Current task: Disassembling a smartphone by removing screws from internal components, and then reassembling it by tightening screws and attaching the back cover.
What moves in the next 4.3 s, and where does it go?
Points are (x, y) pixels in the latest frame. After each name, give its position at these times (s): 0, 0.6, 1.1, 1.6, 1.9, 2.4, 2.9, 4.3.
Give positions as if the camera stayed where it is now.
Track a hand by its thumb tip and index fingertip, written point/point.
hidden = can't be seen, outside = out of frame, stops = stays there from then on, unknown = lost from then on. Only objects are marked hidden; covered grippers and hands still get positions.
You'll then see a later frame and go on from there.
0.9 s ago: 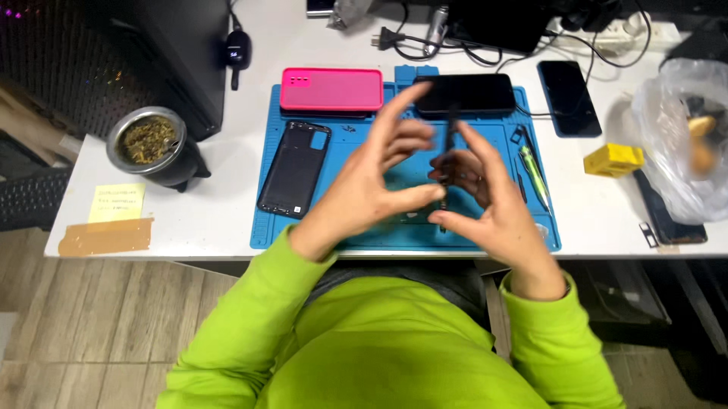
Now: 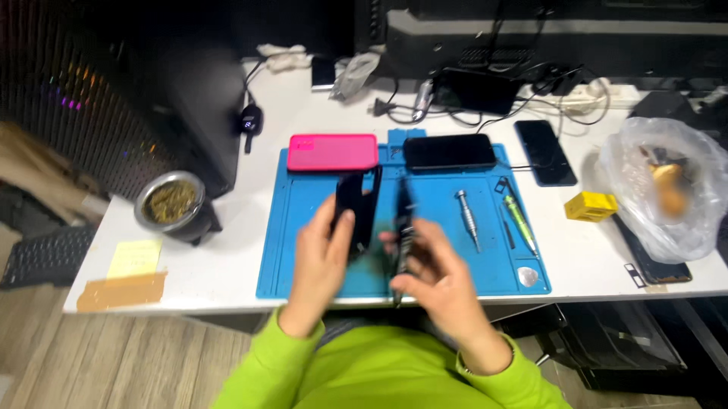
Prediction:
black smartphone: (403, 236) (395, 227) (381, 229) (382, 237) (388, 247) (384, 254) (388, 256) (388, 299)
black phone back cover: (357, 211) (384, 228) (375, 228) hidden hidden hidden hidden hidden
left hand: (349, 214)/(356, 195) (378, 253)/(379, 200) (386, 240)/(378, 200) (378, 245)/(390, 220) (386, 251)/(396, 235) (376, 273)/(373, 268) (378, 275)/(376, 271) (382, 309)/(400, 289)
right hand: (398, 283)/(425, 215) (387, 269)/(392, 234) (374, 271)/(394, 232) (392, 244)/(391, 189) (387, 243)/(382, 226) (393, 266)/(391, 265) (392, 270)/(395, 267) (405, 283)/(391, 274)

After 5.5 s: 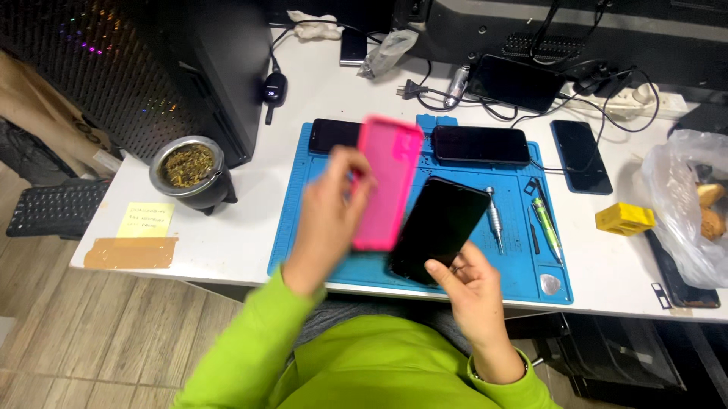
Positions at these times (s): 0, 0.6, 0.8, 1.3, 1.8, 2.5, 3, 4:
black smartphone: (438, 231) (435, 239) (422, 243) (434, 258) (395, 239) (423, 231) (419, 225) (419, 232)
pink phone case: (382, 184) (430, 228) (418, 231) (431, 252) (393, 234) (421, 231) (418, 225) (419, 232)
left hand: (366, 181)/(364, 173) (401, 239)/(405, 195) (418, 255)/(406, 214) (415, 272)/(414, 240) (394, 253)/(387, 222) (409, 271)/(397, 229) (413, 278)/(395, 231) (409, 282)/(392, 248)
right hand: (431, 263)/(439, 231) (427, 269)/(431, 246) (429, 269)/(444, 241) (458, 262)/(444, 227) (429, 274)/(422, 244) (433, 280)/(445, 235) (430, 274)/(439, 228) (426, 288)/(441, 234)

